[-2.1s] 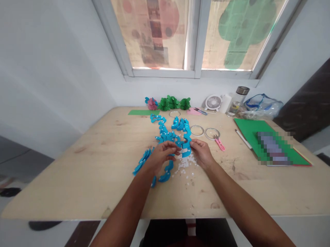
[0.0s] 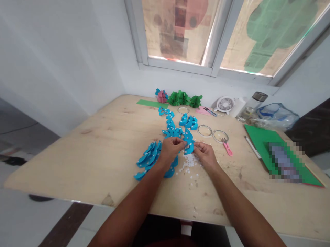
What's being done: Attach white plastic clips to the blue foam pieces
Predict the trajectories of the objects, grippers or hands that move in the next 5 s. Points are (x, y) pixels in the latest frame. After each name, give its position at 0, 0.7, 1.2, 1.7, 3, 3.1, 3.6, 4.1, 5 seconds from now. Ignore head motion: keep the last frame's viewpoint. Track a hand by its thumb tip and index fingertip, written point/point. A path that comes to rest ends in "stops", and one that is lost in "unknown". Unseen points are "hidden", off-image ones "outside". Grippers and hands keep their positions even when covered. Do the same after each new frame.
left hand: (186, 143)/(185, 145) (186, 143)/(184, 146) (186, 143)/(183, 145) (187, 143)/(184, 145) (187, 142)/(184, 145) (187, 142)/(184, 145) (187, 142)/(187, 137) (186, 143)/(185, 138) (186, 144)/(184, 140)

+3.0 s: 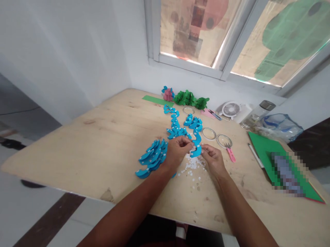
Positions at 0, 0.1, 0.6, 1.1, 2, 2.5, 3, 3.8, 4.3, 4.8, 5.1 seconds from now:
left hand: (194, 144)/(191, 146) (194, 144)/(191, 146) (194, 144)/(194, 139) (193, 145)/(192, 140) (193, 146)/(191, 141) (194, 146)/(191, 141) (197, 149)/(195, 145) (200, 152)/(200, 146) (200, 152)/(199, 146) (199, 148)/(198, 144) (197, 149)/(197, 147)

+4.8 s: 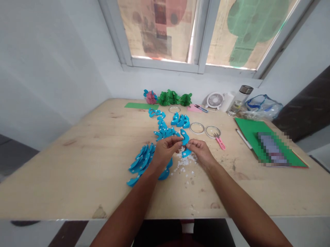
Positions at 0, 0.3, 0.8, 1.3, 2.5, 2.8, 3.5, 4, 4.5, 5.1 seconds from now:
left hand: (183, 144)/(183, 140) (183, 145)/(182, 143) (181, 143)/(180, 139) (180, 143)/(181, 139) (179, 143)/(180, 147) (178, 142)/(181, 144) (178, 143)/(180, 147) (174, 143)/(177, 143) (178, 143)/(181, 143) (179, 145)/(182, 144)

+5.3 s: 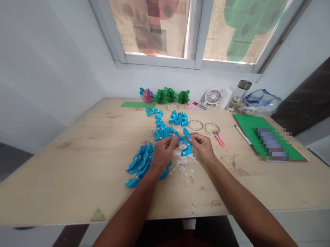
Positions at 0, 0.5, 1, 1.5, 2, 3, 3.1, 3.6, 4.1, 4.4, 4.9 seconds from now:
blue wavy foam piece with white tabs: (187, 143) (183, 140) (182, 138) (181, 137) (182, 137) (183, 138) (183, 137) (182, 137) (184, 137) (184, 138) (178, 140)
left hand: (177, 139)/(179, 147) (181, 141)/(182, 144) (180, 142)/(180, 142) (179, 141)/(180, 141) (181, 141)/(180, 143) (181, 142)/(180, 144) (180, 142)/(181, 144) (180, 142)/(180, 143) (180, 143)/(182, 143) (180, 143)/(182, 143) (174, 137)/(173, 140)

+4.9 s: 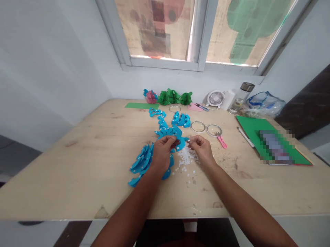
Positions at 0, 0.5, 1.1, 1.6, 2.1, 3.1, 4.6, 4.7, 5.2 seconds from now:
blue wavy foam piece with white tabs: (180, 141) (180, 140) (188, 135) (188, 135) (186, 134) (188, 134) (180, 131) stops
left hand: (177, 138)/(176, 140) (177, 139)/(177, 143) (186, 146)/(186, 141) (184, 143)/(185, 140) (184, 145)/(184, 141) (182, 144)/(185, 143) (181, 142)/(183, 139) stops
right hand: (190, 143)/(189, 143) (186, 142)/(184, 145) (190, 139)/(191, 144) (188, 140)/(188, 144) (187, 141)/(187, 144) (188, 141)/(189, 144) (184, 146)/(183, 142) (184, 146)/(182, 142) (186, 145)/(182, 145)

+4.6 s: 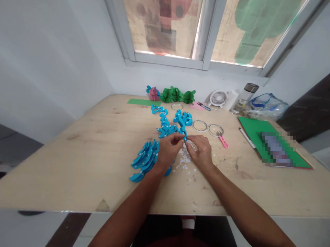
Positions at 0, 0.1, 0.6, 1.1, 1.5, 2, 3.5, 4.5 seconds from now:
blue wavy foam piece with white tabs: (183, 129) (182, 129) (181, 130) (181, 130) (182, 129) (184, 130) (189, 132) (194, 133)
left hand: (183, 140)/(185, 137) (183, 141)/(185, 137) (183, 141)/(185, 137) (184, 141)/(185, 137) (182, 142)/(185, 138) (182, 142)/(185, 137) (186, 141)/(186, 139) (190, 144)/(189, 137)
right hand: (187, 144)/(185, 140) (187, 144)/(185, 140) (188, 143)/(184, 143) (189, 143)/(187, 146) (189, 142)/(188, 145) (188, 142)/(187, 144) (194, 136)/(192, 142) (193, 137)/(194, 144)

